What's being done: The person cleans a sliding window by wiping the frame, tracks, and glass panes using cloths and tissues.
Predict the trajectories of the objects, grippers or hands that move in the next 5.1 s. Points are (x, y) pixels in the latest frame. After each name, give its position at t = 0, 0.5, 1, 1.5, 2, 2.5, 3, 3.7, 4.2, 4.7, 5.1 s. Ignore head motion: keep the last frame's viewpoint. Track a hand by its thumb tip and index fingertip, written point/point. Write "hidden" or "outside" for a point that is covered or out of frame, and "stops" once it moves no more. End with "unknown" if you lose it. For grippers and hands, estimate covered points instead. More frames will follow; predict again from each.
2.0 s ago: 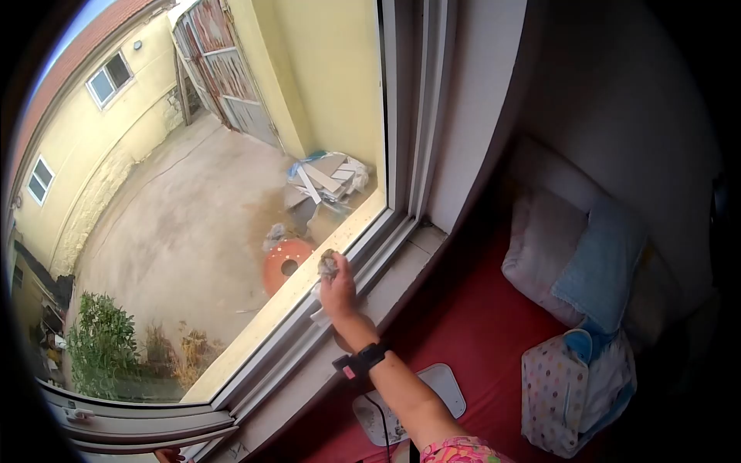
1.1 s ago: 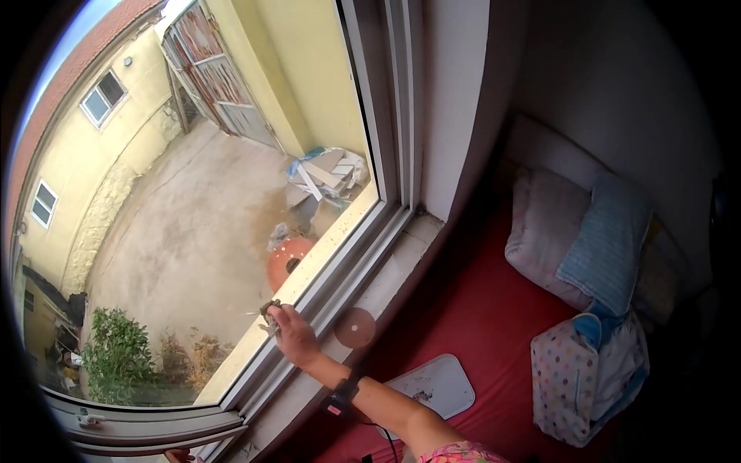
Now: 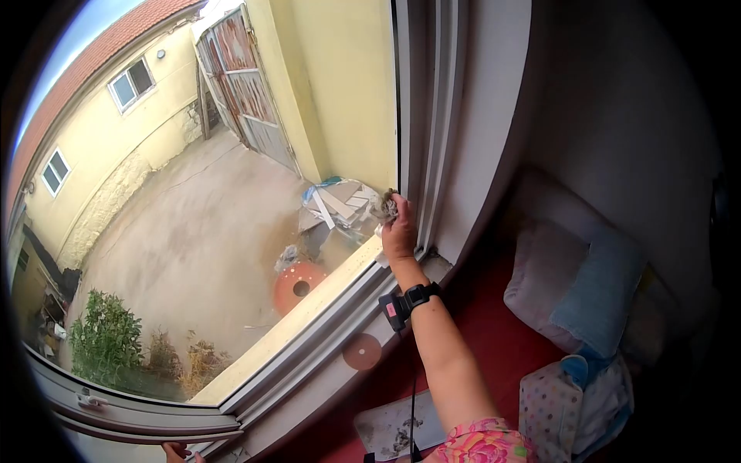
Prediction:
dirty grey cloth: (387, 207) (318, 293) (371, 241) (290, 312) (238, 366) (228, 286) (141, 219) (151, 195) (101, 145) (107, 90) (93, 277)
white tissue: (381, 249) (310, 331) (351, 285) hidden hidden hidden (149, 288) hidden hidden (136, 225) hidden
left hand: (195, 451)/(177, 441) (198, 454)/(179, 444) (198, 452)/(183, 445) (200, 456)/(183, 448) (203, 455)/(184, 446) (207, 449)/(185, 441) stops
right hand: (389, 215)/(393, 197) (316, 301)/(323, 282) (368, 248)/(375, 233) (297, 313)/(294, 295) (251, 367)/(240, 354) (232, 301)/(224, 275) (144, 230)/(138, 199) (169, 216)/(149, 178) (118, 163)/(100, 124) (114, 112)/(111, 73) (108, 274)/(81, 259)

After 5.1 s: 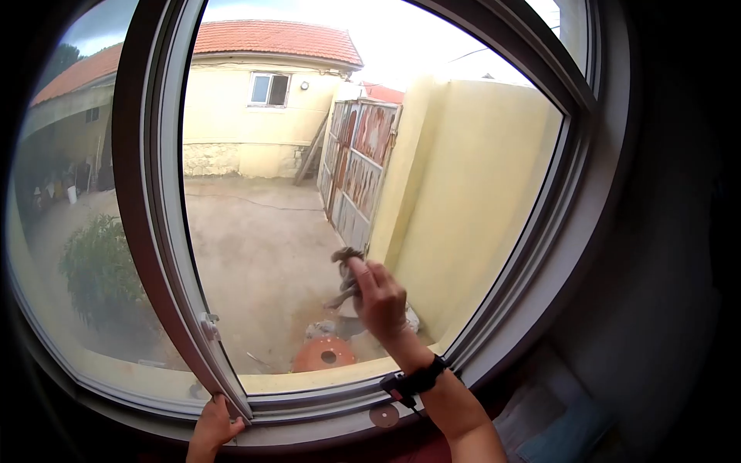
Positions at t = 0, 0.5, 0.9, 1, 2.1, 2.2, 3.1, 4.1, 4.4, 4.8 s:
dirty grey cloth: (347, 272) (282, 312) (307, 294) (304, 309) (253, 239) (258, 270) (362, 75) (201, 235) (204, 216) (203, 226)
white tissue: hidden hidden hidden hidden hidden hidden (356, 181) (280, 242) stops
right hand: (360, 279)/(355, 259) (303, 315)/(290, 300) (327, 297)/(322, 274) (319, 314)/(307, 297) (272, 255)/(258, 234) (281, 276)/(261, 263) (363, 93)/(366, 62) (219, 231)/(201, 213) (223, 223)/(203, 204) (218, 232)/(204, 211)

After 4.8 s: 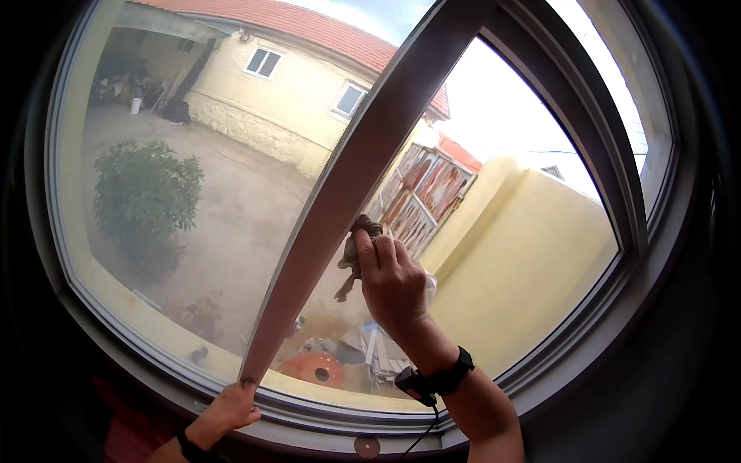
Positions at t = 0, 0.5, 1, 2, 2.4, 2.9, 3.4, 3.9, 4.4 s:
dirty grey cloth: (357, 243) (324, 301) (349, 268) (306, 346) (286, 400) (346, 342) (283, 412) (294, 418) (298, 341)
white tissue: (430, 286) (395, 322) (416, 304) (358, 371) (300, 445) (295, 446) (289, 447) (329, 462) (433, 425)
left hand: (258, 410)/(249, 391) (257, 410)/(248, 390) (257, 410)/(249, 391) (257, 415)/(254, 396) (258, 424)/(261, 405) (253, 422)/(258, 404) (279, 435)/(279, 397) (282, 423)/(296, 407) (298, 352)/(300, 339)
right hand: (367, 254)/(369, 232) (342, 311)/(329, 296) (367, 281)/(357, 263) (317, 357)/(313, 340) (293, 416)/(287, 397) (346, 356)/(352, 338) (281, 419)/(277, 406) (343, 438)/(334, 431) (443, 427)/(451, 417)

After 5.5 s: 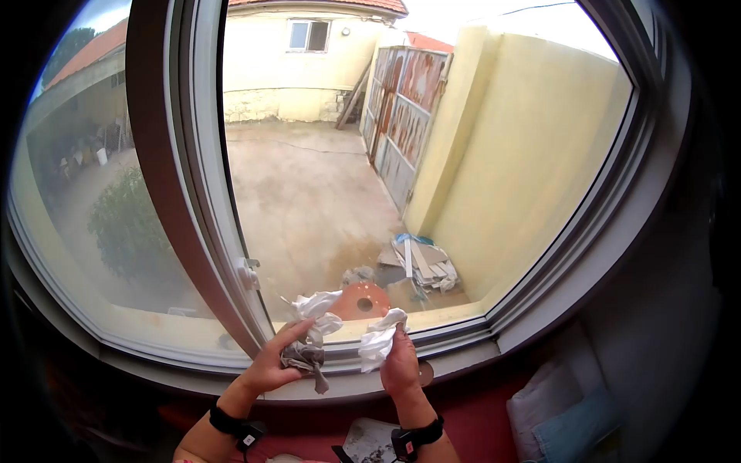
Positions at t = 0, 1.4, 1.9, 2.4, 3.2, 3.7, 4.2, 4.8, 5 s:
dirty grey cloth: (303, 358) (269, 332) (271, 332) hidden hidden (282, 322) (289, 320) (283, 318) (284, 317)
white tissue: (380, 339) (581, 46) outside outside (622, 99) (559, 28) outside (599, 72) (599, 91)
white tissue: (316, 311) (270, 302) (274, 304) (276, 300) (262, 293) (273, 296) (290, 294) (286, 291) (286, 288)
left hand: (304, 374)/(313, 320) (262, 327)/(253, 324) (264, 328)/(259, 320) (263, 321)/(262, 315) (257, 307)/(266, 298) (257, 313)/(266, 307) (270, 312)/(276, 303) (272, 317)/(259, 303) (281, 319)/(263, 307)
right hand: (398, 324)/(381, 314) (575, 59)/(578, 50) outside outside (615, 106)/(617, 100) (549, 43)/(557, 28) outside (595, 80)/(595, 80) (597, 88)/(594, 94)

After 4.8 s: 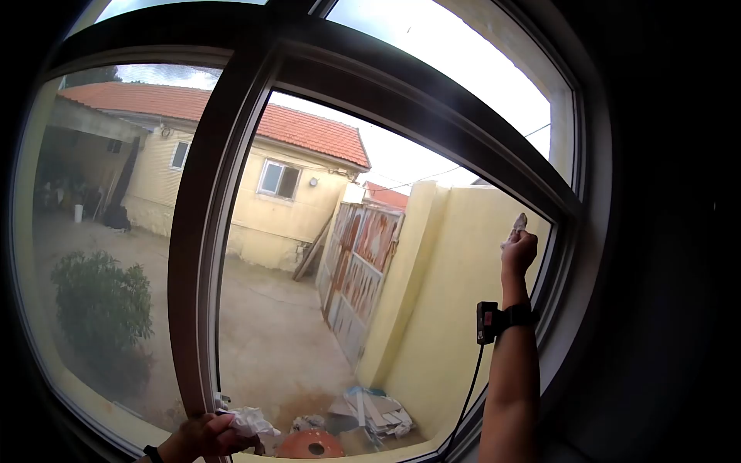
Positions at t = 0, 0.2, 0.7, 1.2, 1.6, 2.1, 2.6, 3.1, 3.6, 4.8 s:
white tissue: (519, 225) (518, 242) (286, 122) (244, 236) (283, 186) (246, 372) (339, 282) (527, 303) (414, 241) (493, 250)
white tissue: (252, 421) (254, 418) (259, 418) (262, 424) (263, 421) (269, 424) (251, 422) (235, 416) (236, 422) (247, 416)
left hand: (239, 439)/(230, 426) (248, 441)/(236, 429) (248, 438)/(243, 430) (247, 441)/(246, 434) (258, 444)/(249, 430) (258, 443)/(250, 431) (241, 442)/(233, 428) (223, 426)/(220, 423) (223, 435)/(222, 429) (237, 434)/(233, 428)
right hand: (514, 234)/(515, 233) (516, 241)/(514, 246) (288, 138)/(291, 137) (250, 260)/(246, 243) (293, 207)/(282, 194) (263, 382)/(247, 369) (348, 293)/(346, 279) (526, 307)/(527, 306) (419, 259)/(423, 248) (488, 262)/(491, 255)

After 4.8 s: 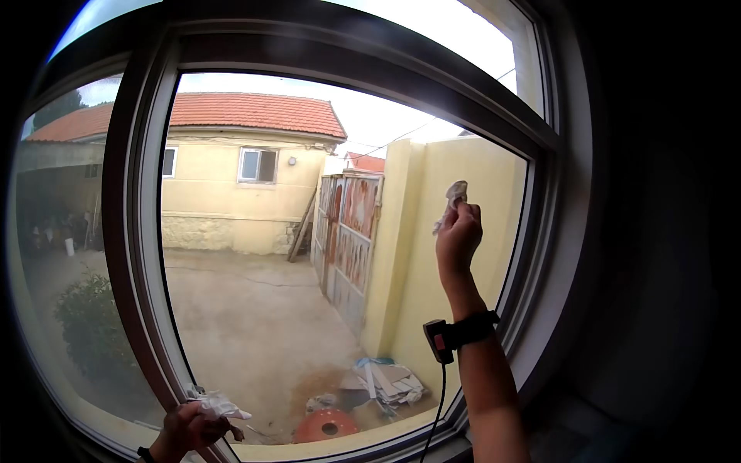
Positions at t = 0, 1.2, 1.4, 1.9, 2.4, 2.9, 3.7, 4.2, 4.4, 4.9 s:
white tissue: (456, 194) (499, 279) (390, 283) (262, 317) (503, 294) (231, 253) (515, 245) (314, 197) (175, 286) (429, 184)
white tissue: (220, 405) (219, 406) (223, 412) (221, 421) (218, 407) stops
right hand: (453, 208)/(456, 200) (494, 284)/(497, 280) (388, 300)/(390, 287) (276, 330)/(267, 315) (499, 298)/(501, 295) (239, 276)/(238, 263) (508, 245)/(508, 251) (315, 219)/(316, 196) (191, 297)/(187, 288) (423, 197)/(424, 194)

